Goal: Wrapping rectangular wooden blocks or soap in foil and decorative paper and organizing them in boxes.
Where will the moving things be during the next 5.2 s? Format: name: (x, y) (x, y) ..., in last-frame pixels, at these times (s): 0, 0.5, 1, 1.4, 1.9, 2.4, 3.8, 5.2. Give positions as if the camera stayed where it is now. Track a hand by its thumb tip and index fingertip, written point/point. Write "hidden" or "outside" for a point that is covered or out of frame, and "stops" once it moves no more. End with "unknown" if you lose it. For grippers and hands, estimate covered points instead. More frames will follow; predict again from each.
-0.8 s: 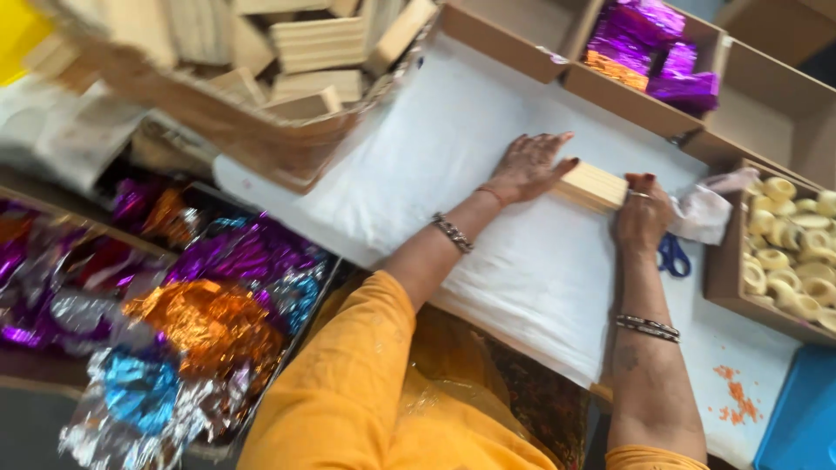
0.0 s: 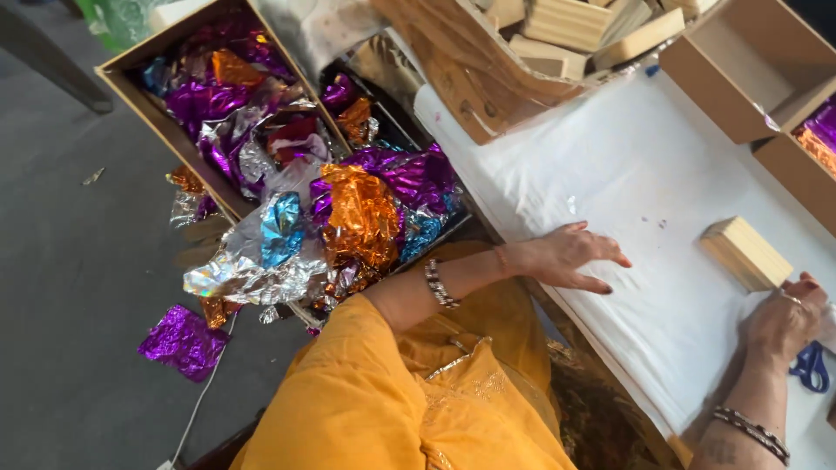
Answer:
red foil sheet: (295, 138) (295, 138) (295, 138) (295, 138) (295, 138) (281, 133) (402, 73) (631, 216)
rectangular wooden block: (747, 253) (747, 253) (747, 253) (747, 253) (747, 253) (747, 253) (731, 252) (713, 256)
left hand: (606, 289)/(626, 258) (315, 81)/(315, 70) (269, 147)/(259, 139) (268, 148)/(263, 144) (255, 121)/(243, 107) (305, 135)/(299, 143) (472, 113)/(460, 109) (689, 245)/(683, 232)
right hand: (815, 283)/(801, 278) (786, 274)/(772, 279) (773, 274)/(764, 277) (772, 275)/(772, 274) (771, 275)/(769, 274) (767, 278)/(767, 276) (762, 279)/(766, 279) (699, 280)/(743, 265)

